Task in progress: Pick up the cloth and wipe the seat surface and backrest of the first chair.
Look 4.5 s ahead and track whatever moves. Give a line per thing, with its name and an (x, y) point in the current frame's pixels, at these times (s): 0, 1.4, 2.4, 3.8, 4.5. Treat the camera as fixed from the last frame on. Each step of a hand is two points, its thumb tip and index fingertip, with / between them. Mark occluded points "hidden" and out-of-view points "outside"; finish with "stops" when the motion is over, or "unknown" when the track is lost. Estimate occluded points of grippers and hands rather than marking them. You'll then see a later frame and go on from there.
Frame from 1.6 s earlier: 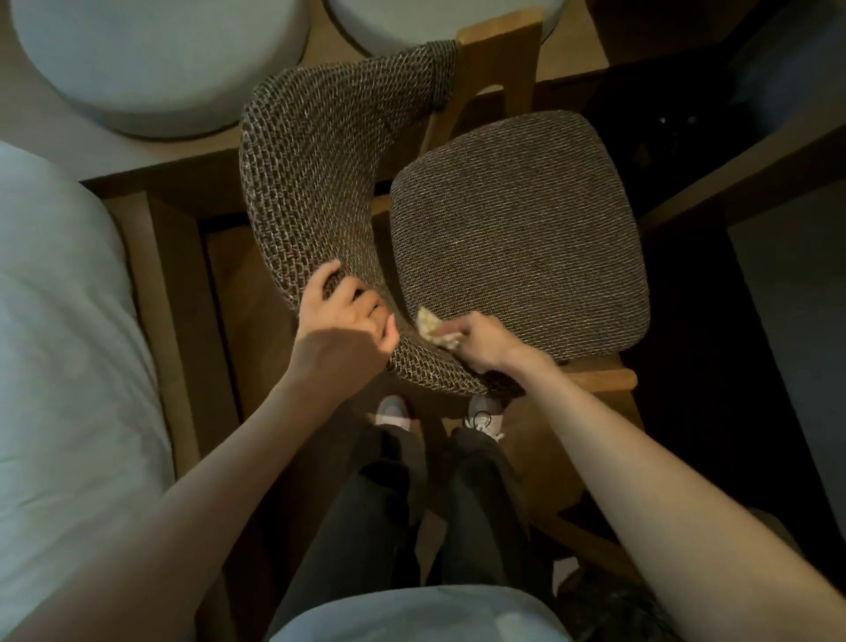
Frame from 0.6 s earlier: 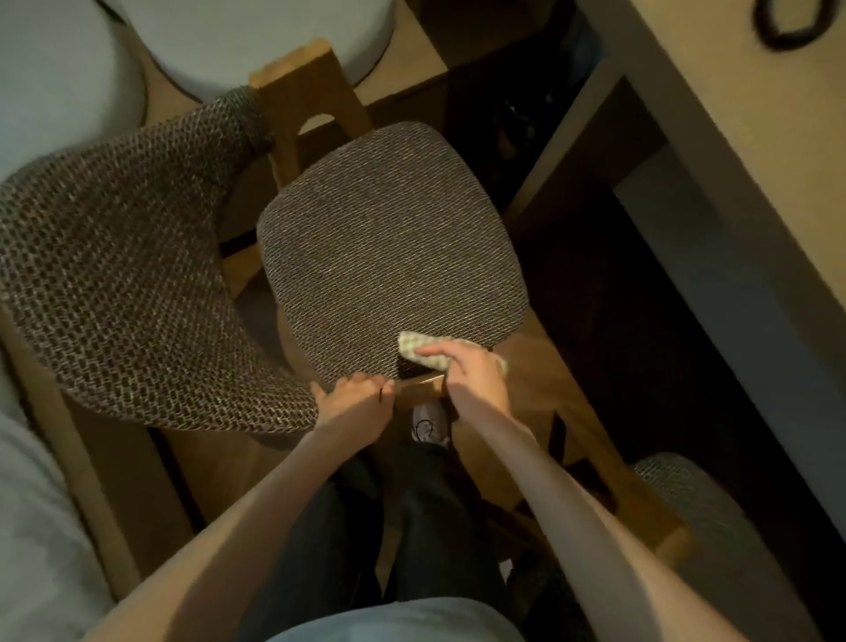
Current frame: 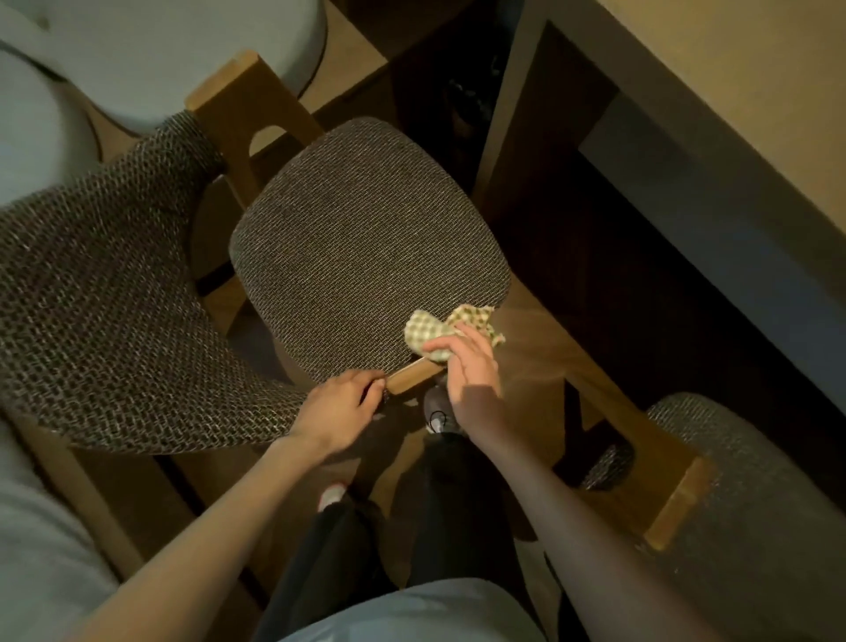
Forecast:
yellow checkered cloth: (449, 331) (474, 323) (484, 329) (481, 388) (407, 396)
left hand: (381, 379)/(383, 367) (373, 414)/(336, 406) (435, 399)/(410, 356) (341, 430)/(316, 394) (349, 415)/(311, 392)
right hand: (456, 352)/(425, 352) (478, 348)/(499, 322) (481, 344)/(481, 323) (438, 372)/(428, 352) (369, 409)/(389, 395)

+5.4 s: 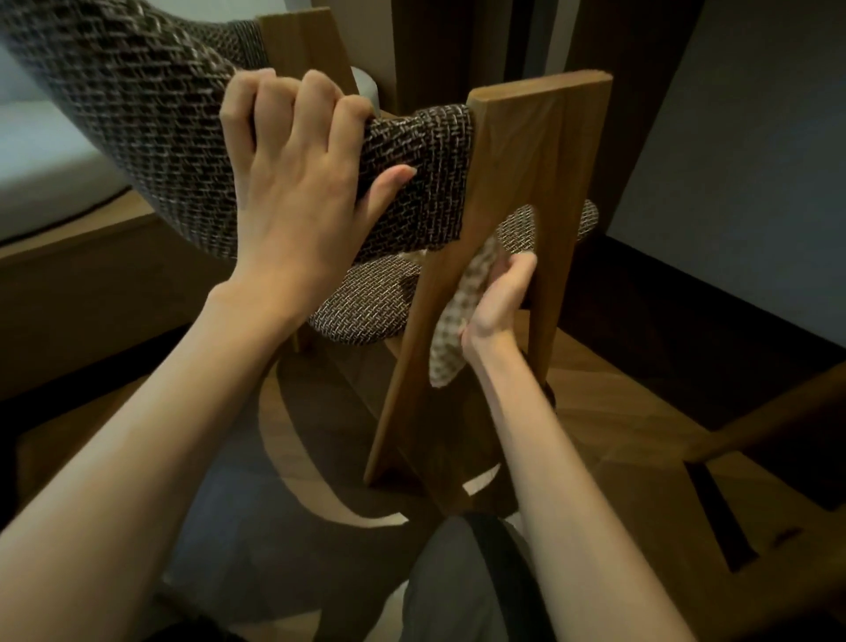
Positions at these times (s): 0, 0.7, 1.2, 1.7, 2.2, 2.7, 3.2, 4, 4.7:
yellow checkered cloth: (463, 311) (446, 306) (414, 311) (427, 292) (406, 299) (414, 341) (420, 327) (399, 388) (380, 432)
left hand: (403, 150)/(341, 98) (405, 154)/(350, 93) (406, 155)/(346, 92) (407, 155)/(349, 89) (408, 155)/(343, 85) (397, 158)/(338, 71) (385, 154)/(343, 98) (327, 384)/(333, 332) (338, 380)/(342, 317)
right hand: (515, 231)/(472, 234) (434, 312)/(457, 276) (397, 292)/(471, 254) (399, 288)/(479, 260) (407, 266)/(432, 249) (392, 352)/(454, 322) (401, 317)/(473, 299) (376, 389)/(427, 355) (368, 425)/(398, 397)

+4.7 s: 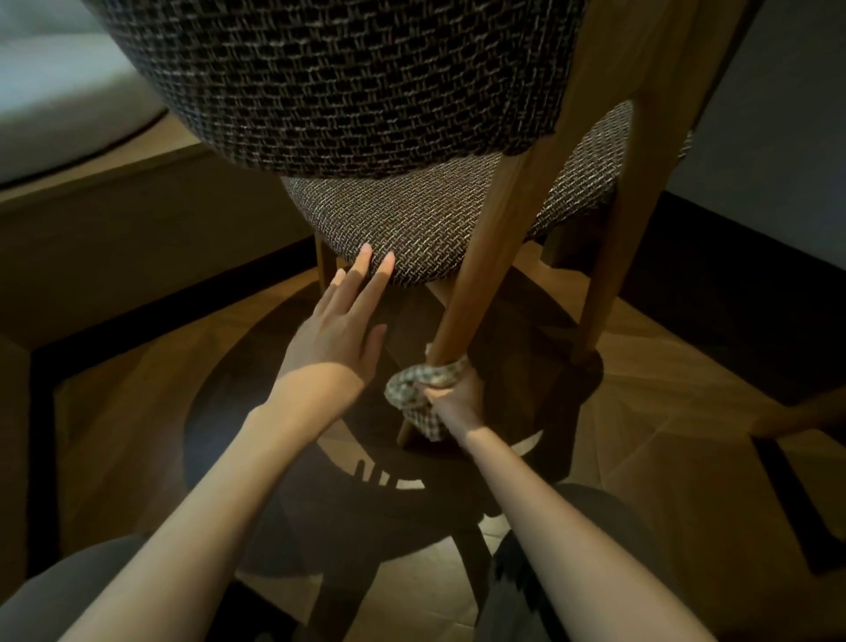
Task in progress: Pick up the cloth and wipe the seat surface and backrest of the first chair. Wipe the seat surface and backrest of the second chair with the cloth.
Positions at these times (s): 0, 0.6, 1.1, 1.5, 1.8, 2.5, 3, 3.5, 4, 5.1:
yellow checkered cloth: (420, 390) (415, 395) (451, 267) (362, 269) (399, 263) (316, 336) (3, 90) hidden hidden outside
left hand: (382, 326)/(388, 253) (374, 331)/(389, 249) (324, 301)/(334, 245) (292, 297)/(301, 249) (307, 294)/(312, 242) (258, 311)/(257, 283) outside/(55, 213) unknown
right hand: (408, 382)/(439, 354) (400, 396)/(444, 377) (416, 319)/(443, 270) (356, 246)/(339, 195) (399, 276)/(406, 229) (328, 365)/(303, 289) unknown

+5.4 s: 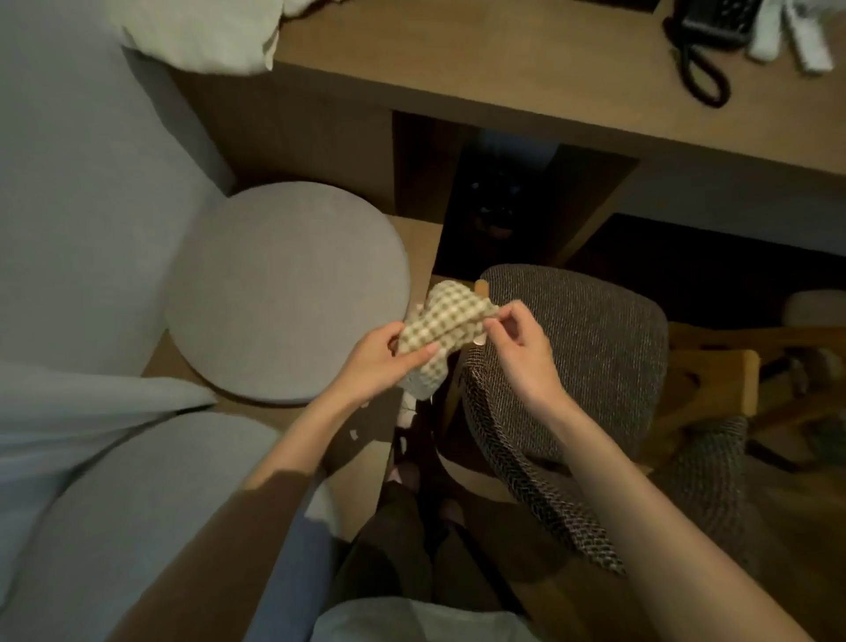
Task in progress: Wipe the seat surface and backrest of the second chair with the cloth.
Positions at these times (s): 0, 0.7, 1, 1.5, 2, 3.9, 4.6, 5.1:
yellow checkered cloth: (440, 331) (488, 334) (460, 324) (468, 348) (452, 349) (486, 319) (472, 314) (462, 310)
left hand: (436, 346)/(430, 338) (497, 302)/(492, 287) (471, 305)/(475, 287) (461, 353)/(490, 329) (483, 352)/(489, 344) (477, 292)/(478, 276) (489, 285)/(488, 292) (473, 277)/(472, 297)
right hand: (486, 318)/(486, 331) (541, 296)/(536, 301) (515, 297)/(513, 302) (512, 360)/(514, 356) (505, 364)/(506, 360) (493, 305)/(473, 321) (507, 317)/(487, 311) (500, 310)/(484, 311)

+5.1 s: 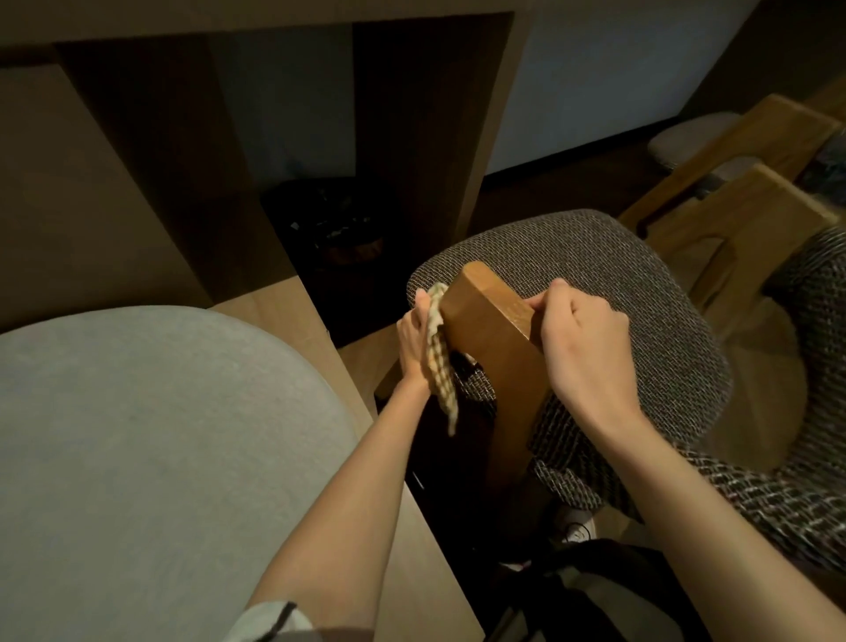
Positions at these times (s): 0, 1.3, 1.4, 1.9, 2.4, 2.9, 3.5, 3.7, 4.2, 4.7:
yellow checkered cloth: (439, 351) (514, 338) (516, 343) (503, 331) (525, 343) (484, 335) (493, 346) (496, 350) (481, 339) (466, 313)
left hand: (417, 292)/(441, 319) (555, 304)/(447, 267) (585, 343)/(469, 298) (517, 299)/(431, 240) (520, 279)/(529, 274) (491, 246)/(500, 282) (560, 314)/(465, 313) (559, 318)/(465, 333) (524, 293)/(462, 326) (475, 296)/(463, 273)
right hand: (564, 276)/(513, 311) (680, 308)/(613, 330) (692, 317)/(635, 316) (684, 336)/(651, 319) (661, 330)/(635, 309) (669, 330)/(652, 306) (662, 326)/(648, 302) (658, 327)/(645, 303) (642, 331)/(630, 305) (617, 315)/(590, 302)

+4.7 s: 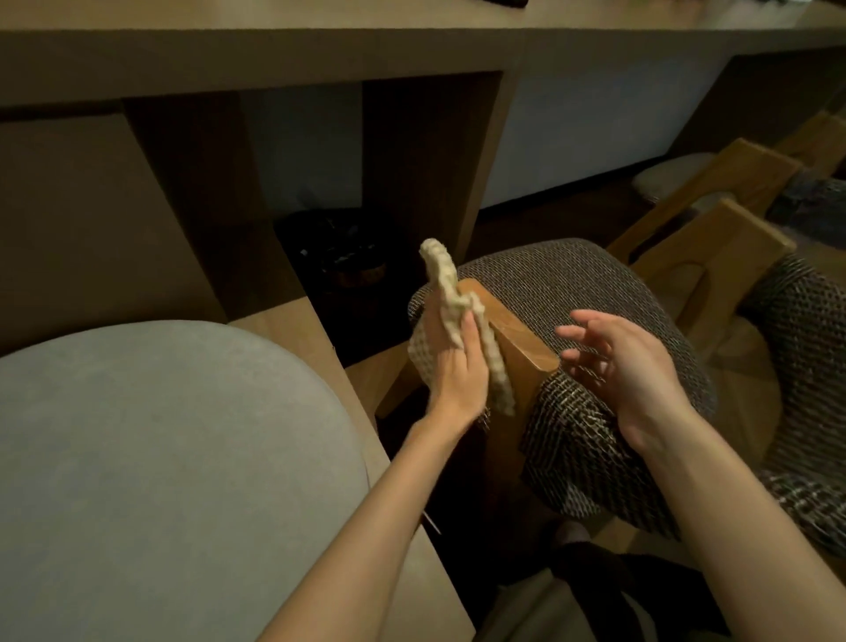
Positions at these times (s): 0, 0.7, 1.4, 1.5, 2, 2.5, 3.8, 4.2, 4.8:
yellow checkered cloth: (460, 324) (467, 311) (437, 337) (437, 335) (433, 344) (482, 403) outside (774, 545) (609, 467)
left hand: (467, 307)/(458, 290) (492, 350)/(460, 265) (461, 367)/(436, 319) (468, 360)/(439, 313) (461, 364)/(422, 322) (529, 401)/(512, 377) (829, 470)/(770, 407) (593, 412)/(606, 361) (564, 361)/(558, 324)
right hand: (592, 324)/(568, 313) (495, 304)/(491, 304) (484, 283)/(491, 302) (484, 284)/(490, 301) (486, 280)/(481, 306) (567, 330)/(543, 307) outside (807, 519)/(763, 466) (618, 451)/(640, 462)

